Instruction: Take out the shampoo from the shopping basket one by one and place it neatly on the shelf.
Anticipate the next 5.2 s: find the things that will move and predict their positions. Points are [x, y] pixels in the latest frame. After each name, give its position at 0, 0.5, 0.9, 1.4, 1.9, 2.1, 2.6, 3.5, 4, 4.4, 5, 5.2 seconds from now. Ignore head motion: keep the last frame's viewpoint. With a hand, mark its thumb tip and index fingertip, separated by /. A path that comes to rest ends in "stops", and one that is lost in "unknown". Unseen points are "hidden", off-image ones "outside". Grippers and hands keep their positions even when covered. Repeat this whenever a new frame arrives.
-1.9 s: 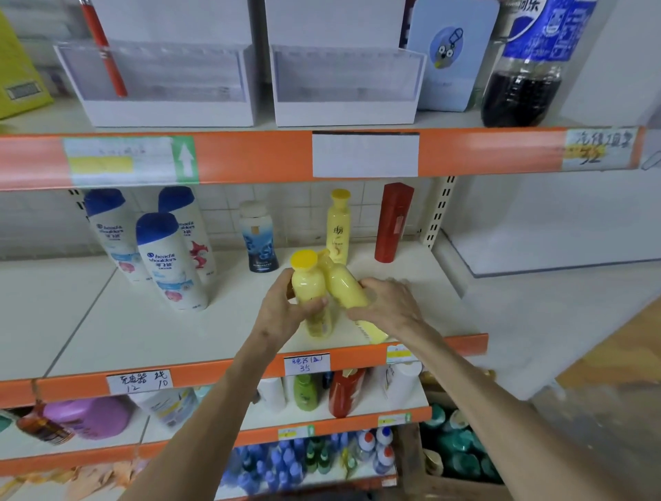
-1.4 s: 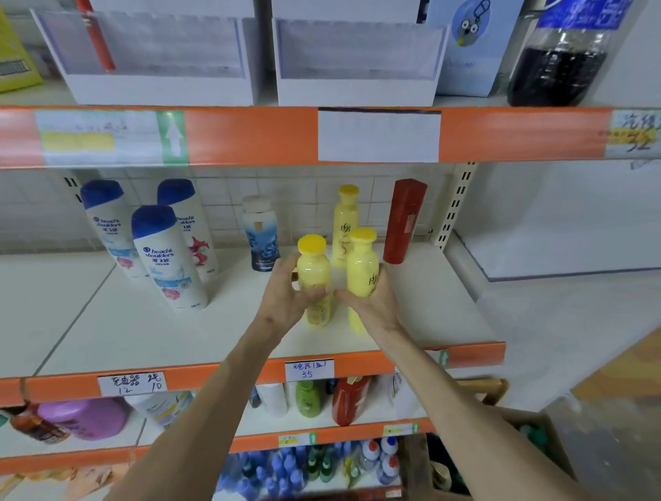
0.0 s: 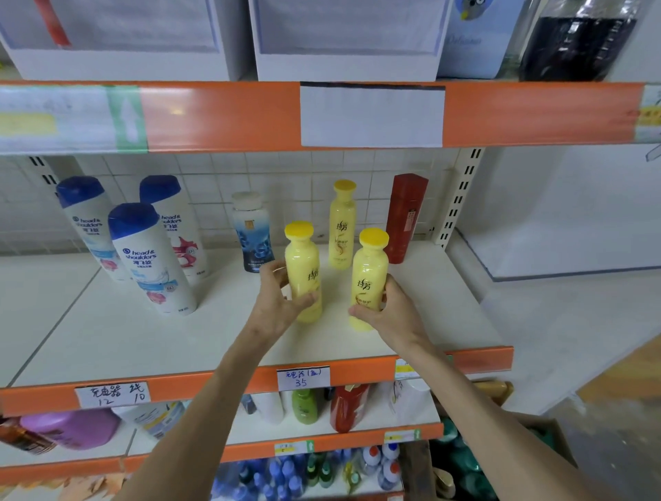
pale yellow shampoo bottle with round cap: [303, 272] [300, 262] [303, 235] [304, 228] [303, 225] [302, 225] [303, 227] [307, 222] stops
pale yellow shampoo bottle with round cap: [369, 279] [369, 279] [355, 264] [347, 256] [348, 257] [347, 257] [345, 256] [348, 248] stops
left hand: [319, 295]/[290, 265] [316, 286]/[300, 269] [313, 258]/[300, 242] [310, 249]/[299, 234] [307, 247]/[299, 230] [307, 247]/[298, 230] [316, 270]/[293, 253] [302, 305]/[289, 269] [268, 388]/[269, 332] outside outside outside
right hand: [348, 307]/[365, 283] [348, 308]/[365, 283] [337, 291]/[352, 270] [331, 282]/[344, 261] [333, 283]/[343, 263] [332, 282]/[343, 263] [332, 283]/[339, 265] [352, 277]/[355, 270] [351, 370]/[362, 335] outside/[330, 485] outside outside

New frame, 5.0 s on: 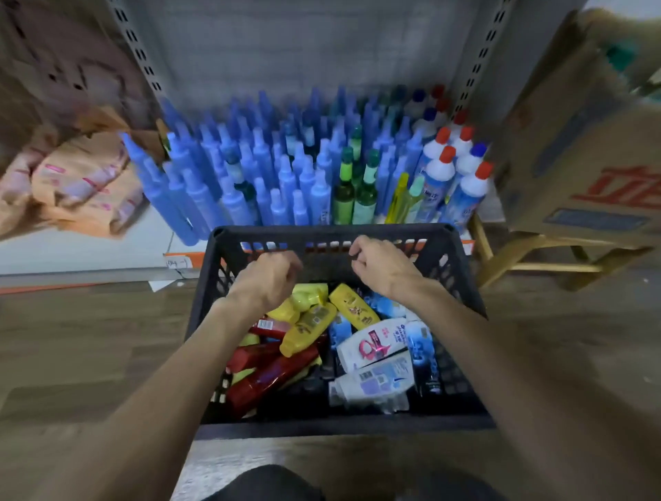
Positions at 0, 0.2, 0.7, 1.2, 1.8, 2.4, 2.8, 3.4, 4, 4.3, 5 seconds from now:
pale yellow shampoo bottle with round cap: [302, 301] [302, 301] [309, 301] [309, 306] [280, 292] [290, 270] outside hidden hidden hidden hidden
pale yellow shampoo bottle with round cap: [310, 289] [310, 289] [310, 289] [307, 291] [299, 310] [343, 274] outside hidden hidden hidden hidden
left hand: [289, 272]/[305, 268] [292, 298]/[301, 287] [310, 306]/[306, 291] [312, 305]/[311, 297] [294, 301]/[291, 288] [302, 251]/[296, 246] unknown
right hand: [356, 258]/[352, 252] [349, 285]/[344, 278] [333, 299]/[334, 286] [331, 302]/[329, 291] [308, 315]/[311, 289] [356, 274]/[378, 275] unknown

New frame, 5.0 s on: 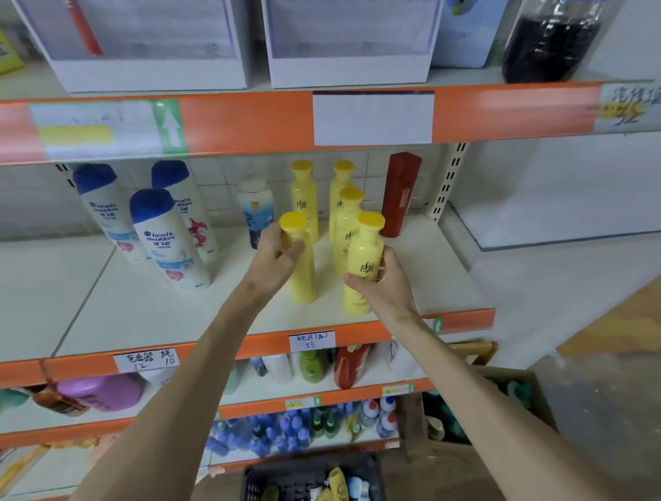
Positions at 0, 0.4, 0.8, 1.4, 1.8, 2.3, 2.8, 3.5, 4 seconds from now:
pale yellow shampoo bottle with round cap: [299, 258] [303, 261] [297, 256] [301, 242] [303, 232] stops
left hand: [303, 239]/[304, 234] [315, 264]/[299, 233] [319, 269]/[291, 243] [308, 276]/[303, 256] [307, 267]/[305, 246] [309, 267]/[304, 246] [277, 292]/[258, 265] [274, 316]/[267, 292] [264, 328]/[268, 318]
right hand: [344, 277]/[363, 255] [340, 281]/[359, 260] [338, 285]/[358, 257] [339, 285]/[356, 256] [338, 286]/[356, 257] [337, 284]/[357, 256] [345, 299]/[357, 273] [346, 304]/[359, 283] [384, 333]/[392, 317]

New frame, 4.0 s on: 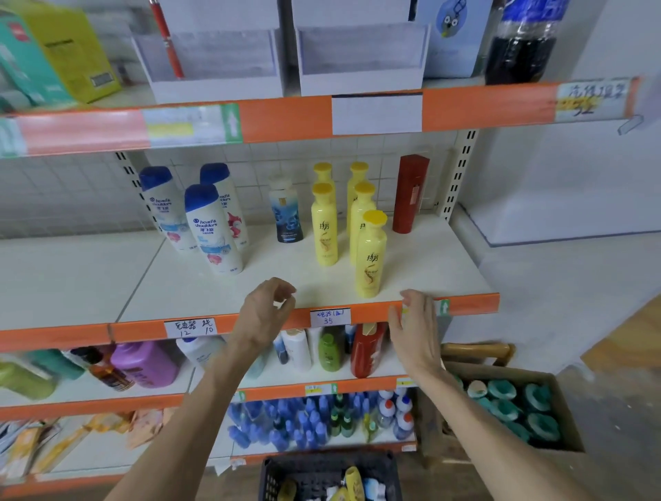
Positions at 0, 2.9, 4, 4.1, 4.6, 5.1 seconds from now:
red shampoo bottle with purple label: hidden outside outside outside [350, 464] [414, 359]
red shampoo bottle with yellow label: hidden outside [361, 486] [368, 478] [409, 425] [455, 354]
left hand: [289, 298]/[293, 291] outside outside/[301, 473] outside/[309, 466] [369, 452]/[340, 411] [432, 345]/[407, 321]
right hand: [393, 308]/[401, 295] outside outside/[367, 481] outside/[376, 453] [390, 451]/[415, 411] [436, 374]/[455, 348]

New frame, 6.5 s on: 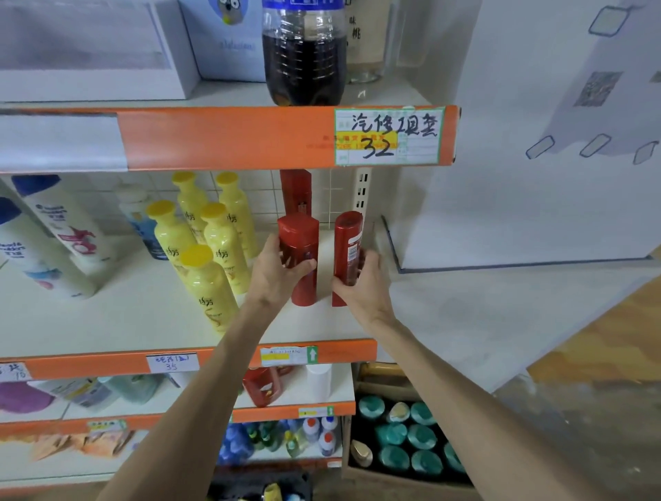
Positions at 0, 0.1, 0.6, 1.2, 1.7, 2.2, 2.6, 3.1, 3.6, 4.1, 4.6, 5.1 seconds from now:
red shampoo bottle with purple label: [301, 258] [300, 259] [301, 258] [301, 259] [300, 255] [298, 254] [298, 254] [293, 253] [296, 249] [293, 238] stops
red shampoo bottle with yellow label: [346, 258] [346, 257] [351, 250] [383, 242] [341, 240] [336, 243] [340, 239] [346, 224] [347, 212] [341, 212] [339, 214] [342, 217]
left hand: [315, 262]/[297, 240] [316, 265]/[297, 241] [317, 271]/[300, 247] [319, 273]/[302, 249] [315, 268]/[300, 245] [317, 268]/[302, 246] [317, 268]/[302, 246] [313, 266]/[296, 242] [314, 263]/[298, 240] [311, 251]/[296, 230] [306, 273]/[296, 250] [306, 274]/[296, 250]
right hand: [329, 278]/[355, 256] [323, 285]/[350, 262] [344, 291]/[365, 273] [374, 216]/[395, 213] [323, 224]/[337, 225] [322, 268]/[328, 242] [325, 258]/[336, 243] [340, 243]/[343, 228] [343, 230]/[346, 214] [334, 232]/[341, 217] [336, 241]/[336, 226] [329, 251]/[334, 233]

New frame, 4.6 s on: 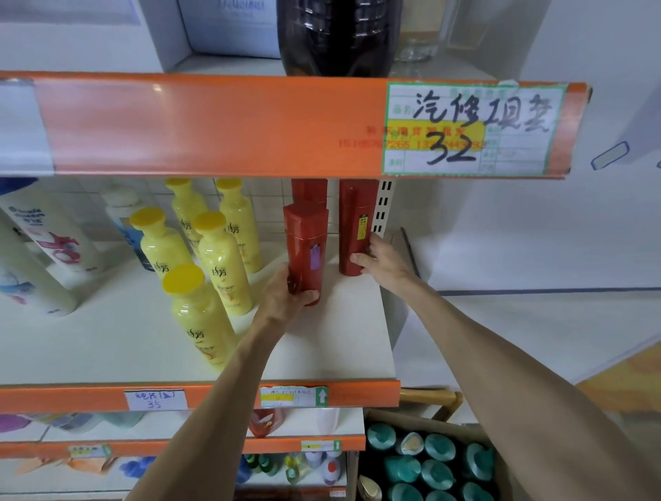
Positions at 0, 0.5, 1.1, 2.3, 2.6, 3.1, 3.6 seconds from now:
left hand: [316, 294]/[306, 266] [316, 295]/[306, 267] [316, 294]/[305, 268] [306, 311]/[275, 287] [302, 357]/[300, 335] outside outside
right hand: [352, 257]/[352, 239] [343, 269]/[349, 247] [351, 267]/[352, 252] [360, 267]/[377, 253] [354, 306]/[358, 294] outside outside

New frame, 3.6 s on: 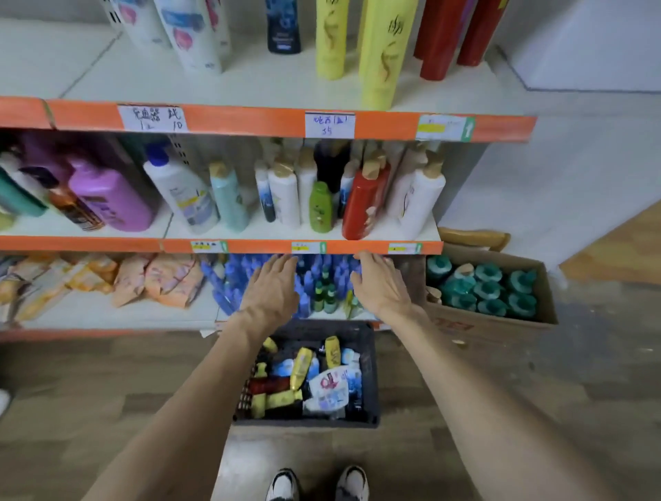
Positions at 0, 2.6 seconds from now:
golden yellow bottle with cartoon print: [333, 352] [316, 345]
left hand: [291, 288]/[291, 252] [295, 362]/[288, 362]
right hand: [354, 269]/[356, 254] [322, 355]/[329, 349]

